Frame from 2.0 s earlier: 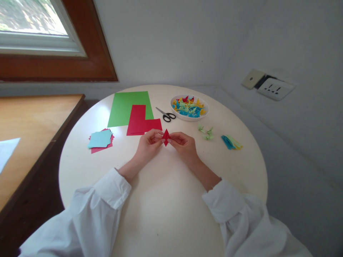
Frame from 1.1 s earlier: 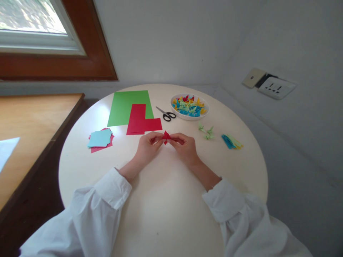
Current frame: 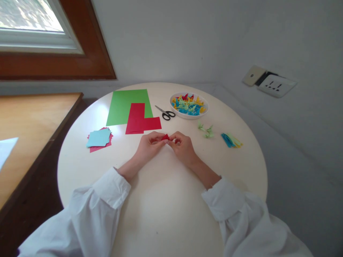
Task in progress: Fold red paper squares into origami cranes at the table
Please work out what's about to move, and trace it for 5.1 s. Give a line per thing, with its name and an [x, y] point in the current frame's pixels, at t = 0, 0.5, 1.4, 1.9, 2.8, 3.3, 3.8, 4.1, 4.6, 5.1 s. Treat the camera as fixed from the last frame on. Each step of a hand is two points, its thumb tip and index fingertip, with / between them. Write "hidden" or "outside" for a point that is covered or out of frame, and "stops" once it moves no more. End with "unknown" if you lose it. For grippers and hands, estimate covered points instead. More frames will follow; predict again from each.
left hand: [169, 141]/[167, 138] [166, 138]/[165, 140] [167, 137]/[163, 145] [167, 136]/[162, 149] [167, 137]/[164, 147] [166, 137]/[163, 147] [170, 141]/[164, 148] [169, 140]/[164, 149] [171, 141]/[166, 151] [168, 138]/[162, 134]
right hand: [166, 140]/[167, 143] [162, 143]/[163, 145] [165, 138]/[170, 148] [169, 134]/[173, 146] [167, 135]/[171, 146] [166, 137]/[171, 146] [167, 136]/[172, 145] [168, 134]/[172, 144] [171, 132]/[174, 142] [171, 134]/[171, 139]

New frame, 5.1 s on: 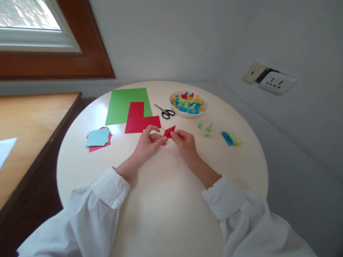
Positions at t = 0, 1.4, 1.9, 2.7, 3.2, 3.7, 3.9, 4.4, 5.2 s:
left hand: [168, 137]/[161, 133] [168, 139]/[166, 137] [166, 137]/[165, 137] [165, 136]/[164, 137] [165, 137]/[163, 138] [165, 135]/[163, 137] [165, 136]/[163, 138] [167, 135]/[154, 133] [167, 136]/[165, 132]
right hand: [171, 132]/[170, 138] [168, 136]/[169, 133] [167, 137]/[168, 137] [166, 136]/[167, 137] [166, 136]/[167, 137] [165, 135]/[166, 136] [165, 135]/[166, 136] [166, 134]/[171, 134] [167, 134]/[171, 129]

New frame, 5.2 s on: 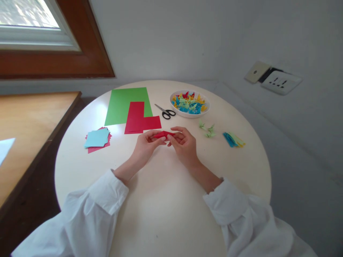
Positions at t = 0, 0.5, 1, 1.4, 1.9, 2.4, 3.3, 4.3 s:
small folded red origami paper: [165, 134] [164, 137] [163, 136] [165, 138] [163, 142] [164, 141] [162, 140] [165, 137]
left hand: [167, 137]/[165, 133] [168, 141]/[167, 141] [165, 136]/[165, 137] [166, 135]/[164, 132] [168, 138]/[166, 139] stops
right hand: [168, 135]/[171, 130] [169, 136]/[169, 137] [164, 142]/[165, 145] [165, 141]/[166, 136] [165, 141]/[166, 140] [164, 140]/[165, 142] [166, 138]/[166, 141] [167, 138]/[166, 139]

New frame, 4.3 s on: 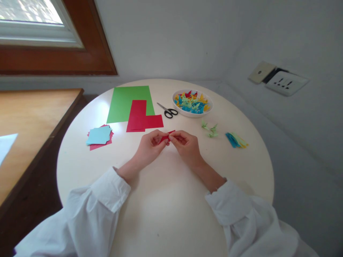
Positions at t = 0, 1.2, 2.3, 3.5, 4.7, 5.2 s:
right hand: [170, 137]/[169, 138] [168, 137]/[179, 129] [169, 137]/[176, 129] [170, 137]/[169, 137] stops

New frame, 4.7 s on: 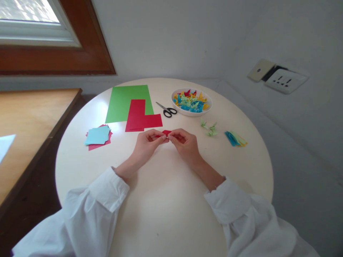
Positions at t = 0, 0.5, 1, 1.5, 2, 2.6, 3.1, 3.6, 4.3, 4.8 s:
small folded red origami paper: [166, 133] [166, 134] [166, 134] [166, 134] [164, 135] [165, 134] [166, 135] [163, 132] [160, 135] [167, 141]
left hand: [169, 137]/[167, 137] [168, 138]/[163, 139] [168, 138]/[163, 139] [168, 138]/[161, 139] [169, 137]/[157, 136] [167, 136]/[155, 135] [168, 138]/[159, 133] [167, 137]/[169, 139] [163, 134]/[161, 140] [170, 140]/[169, 146]
right hand: [169, 136]/[169, 137] [169, 136]/[168, 137] [168, 137]/[168, 138] [168, 138]/[168, 139] [167, 137]/[168, 138] [168, 136]/[171, 132] [167, 137]/[171, 130] [169, 134]/[171, 132] [169, 132]/[169, 138] [169, 136]/[169, 130]

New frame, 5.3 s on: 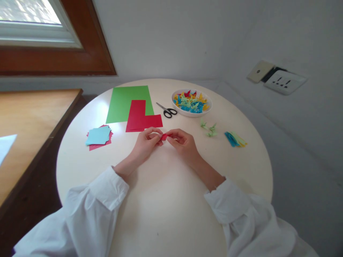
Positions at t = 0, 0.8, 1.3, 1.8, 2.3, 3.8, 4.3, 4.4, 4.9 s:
left hand: [165, 137]/[162, 135] [167, 136]/[166, 137] [169, 136]/[166, 138] [168, 137]/[166, 137] [168, 138]/[166, 138] [168, 138]/[164, 133] [170, 138]/[166, 139] [170, 137]/[166, 139] [171, 140]/[166, 143]
right hand: [166, 138]/[166, 136] [167, 138]/[167, 139] [168, 137]/[168, 138] [168, 137]/[168, 138] [168, 137]/[169, 139] [166, 137]/[171, 128] [166, 138]/[170, 128] [164, 138]/[168, 132] [165, 138]/[169, 143]

